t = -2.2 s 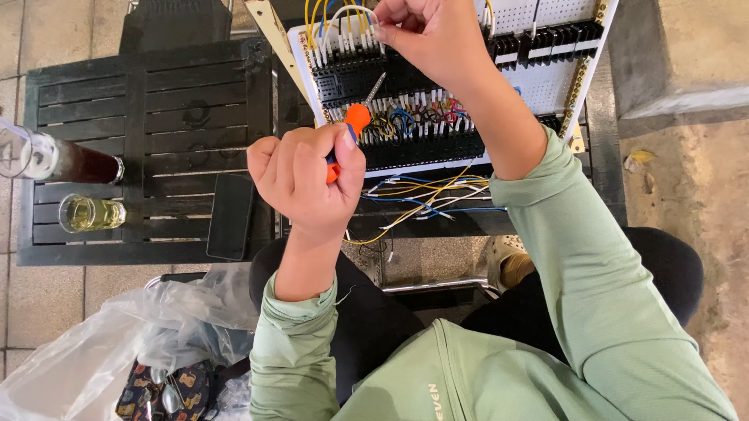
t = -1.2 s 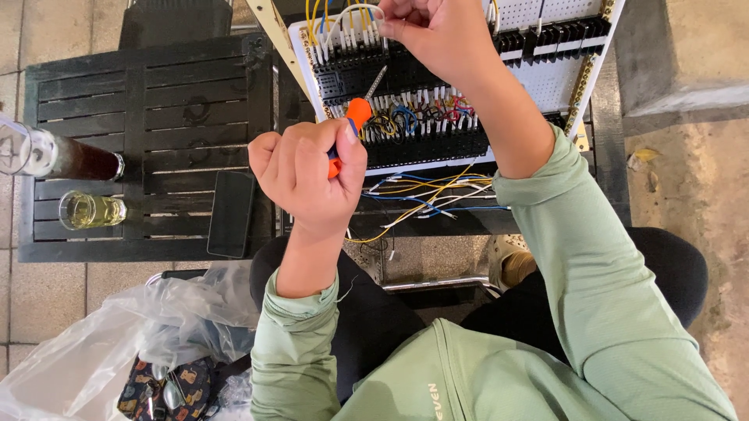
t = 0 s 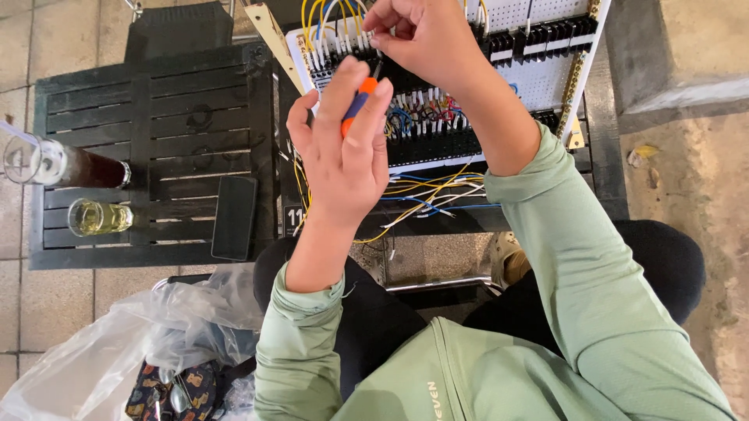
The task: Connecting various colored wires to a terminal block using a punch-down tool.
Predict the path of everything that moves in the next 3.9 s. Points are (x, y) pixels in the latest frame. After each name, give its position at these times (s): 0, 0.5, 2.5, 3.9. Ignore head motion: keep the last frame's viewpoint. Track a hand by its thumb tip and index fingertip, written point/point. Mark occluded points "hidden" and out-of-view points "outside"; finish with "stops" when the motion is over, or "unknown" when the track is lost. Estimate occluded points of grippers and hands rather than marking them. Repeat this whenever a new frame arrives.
orange and blue screwdriver: (365, 91) (377, 96) (386, 96) (421, 176)
left hand: (365, 113)/(385, 89) (416, 140)/(399, 103) (380, 132)/(400, 119) (444, 164)/(442, 135)
right hand: (378, 37)/(369, 32) (376, 38)/(374, 36) (427, 92)/(425, 76) (508, 169)/(507, 173)

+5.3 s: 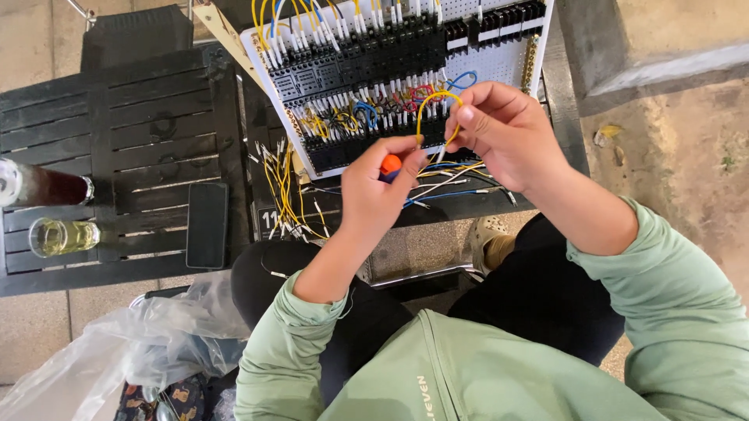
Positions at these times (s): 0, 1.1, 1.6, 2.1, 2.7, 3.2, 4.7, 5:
orange and blue screwdriver: (390, 170) (389, 172) (392, 169) (192, 142) (218, 124) (266, 109) (263, 110) (260, 112)
short yellow jumper wire: (438, 95) (435, 109) (426, 104) outside outside outside outside outside
left hand: (422, 154)/(418, 141) (425, 164)/(422, 144) (416, 162)/(416, 140) (171, 130)/(164, 104) (227, 123)/(194, 138) (280, 119)/(265, 111) (276, 134)/(232, 98) (272, 126)/(239, 102)
right hand: (460, 110)/(460, 110) (433, 146)/(438, 130) (420, 158)/(420, 130) (313, 39)/(310, 31) (275, 36)/(278, 32) (276, 42)/(277, 36) (276, 46)/(272, 33) (281, 44)/(271, 32)

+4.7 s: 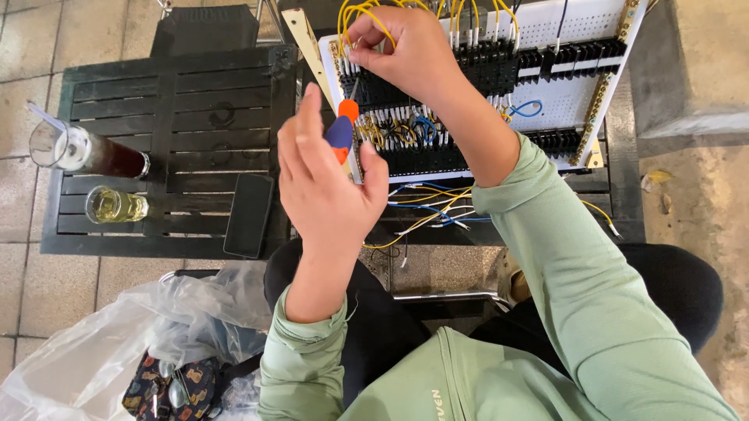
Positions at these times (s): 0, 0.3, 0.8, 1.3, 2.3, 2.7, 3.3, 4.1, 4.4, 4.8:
orange and blue screwdriver: (345, 117) (341, 119) (351, 122) (343, 123) (357, 115) (347, 126) (377, 113) (428, 110) (436, 106) (437, 116)
short yellow jumper wire: (365, 12) (364, 14) (365, 15) (356, 30) (356, 22) (366, 11) (384, 8) (387, 6) stops
left hand: (353, 141)/(320, 102) (352, 134)/(323, 107) (356, 144)/(345, 115) (346, 145)/(331, 112) (357, 144)/(375, 110) (345, 152)/(328, 129) (377, 153)/(362, 126) (440, 151)/(442, 125) (454, 135)/(449, 126) (452, 147)/(430, 129)
right hand: (352, 57)/(351, 44) (357, 55)/(351, 43) (355, 57)/(353, 45) (360, 63)/(349, 52) (362, 65)/(350, 50) (392, 53)/(389, 34) (423, 51)/(422, 46) (414, 42)/(419, 39) stops

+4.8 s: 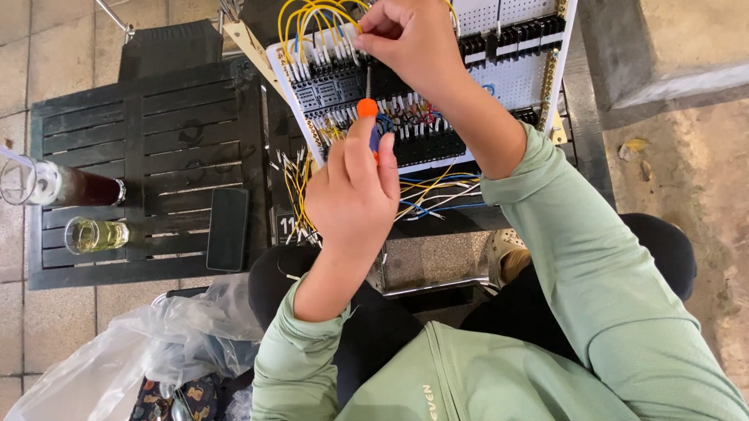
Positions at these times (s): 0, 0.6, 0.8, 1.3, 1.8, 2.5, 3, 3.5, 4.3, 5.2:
orange and blue screwdriver: (367, 112) (370, 94) (379, 100) (365, 110) (324, 142) (342, 120) (359, 103) (359, 102) (358, 100) (310, 205)
short yellow jumper wire: (323, 7) (327, 4) (326, 8) (324, 9) (326, 10) (321, 17) (317, 17) (312, 20) hidden hidden
left hand: (386, 141)/(364, 125) (385, 116)/(355, 77) (408, 117)/(357, 86) (372, 119)/(362, 89) (333, 166)/(309, 173) (356, 134)/(333, 145) (373, 123)/(377, 111) (370, 133)/(360, 97) (365, 121)/(372, 108) (401, 160)/(403, 160)
right hand: (354, 38)/(360, 38) (355, 44)/(360, 39) (354, 42)/(360, 40) (357, 45)/(360, 40) (358, 41)/(362, 34) (359, 49)/(368, 48) (359, 27)/(374, 49) (363, 32)/(373, 43) unknown

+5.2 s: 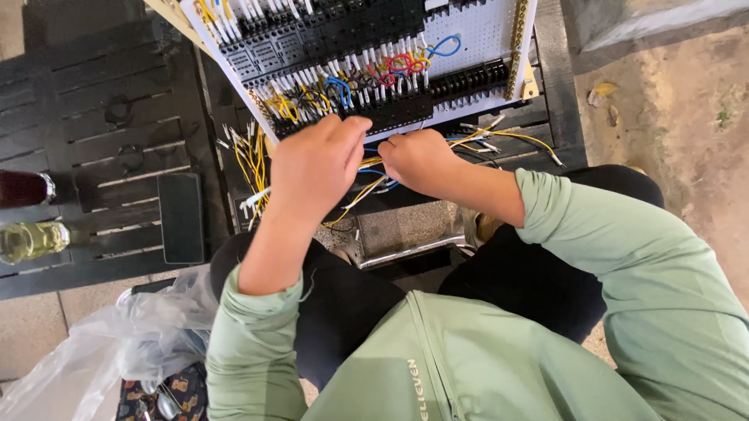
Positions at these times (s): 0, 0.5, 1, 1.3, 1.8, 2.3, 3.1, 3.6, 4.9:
orange and blue screwdriver: (260, 196) (285, 175) (311, 154) (326, 142) (350, 155) (282, 139) (218, 243) (195, 245) (268, 215)
longer yellow jumper wire: (370, 163) (372, 134) (366, 93) (401, 71) (418, 67) (384, 105) hidden hidden hidden
short white jumper wire: hidden hidden hidden hidden hidden hidden (369, 168) hidden (387, 138)
left hand: (358, 134)/(361, 133) (359, 138)/(352, 139) (320, 111)/(318, 108) (345, 122)/(347, 113) (374, 140)/(380, 122) (324, 119)/(318, 113) (283, 192)/(285, 197) (250, 198)/(248, 197) (365, 148)/(368, 147)
right hand: (387, 155)/(394, 158) (385, 137)/(382, 132) (406, 96)/(401, 93) (429, 79)/(417, 80) (449, 53)/(446, 72) (442, 103)/(440, 112) (397, 169)/(390, 162) (390, 136)/(391, 139) (412, 127)/(405, 106)

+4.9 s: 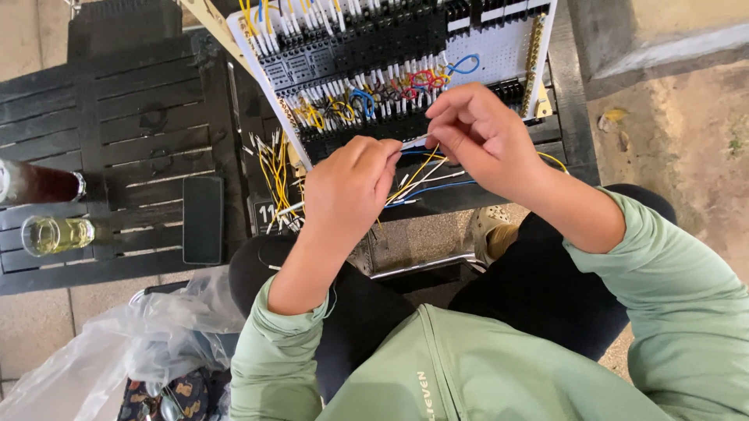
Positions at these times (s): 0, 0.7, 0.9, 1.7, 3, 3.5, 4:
orange and blue screwdriver: (297, 207) (401, 173) (402, 173) (213, 117) (248, 92) (262, 91) (270, 97)
short white jumper wire: (414, 140) (438, 121) (433, 124) outside outside stops
left hand: (393, 150)/(395, 149) (424, 154)/(423, 144) (421, 155)/(424, 150) (203, 120)/(180, 88) (257, 130)/(250, 110) (283, 126)/(275, 95) (288, 117)/(259, 102)
right hand: (438, 131)/(433, 112) (457, 114)/(466, 79) (448, 118)/(455, 81) (303, 34)/(298, 24) (275, 26)/(262, 1) stops

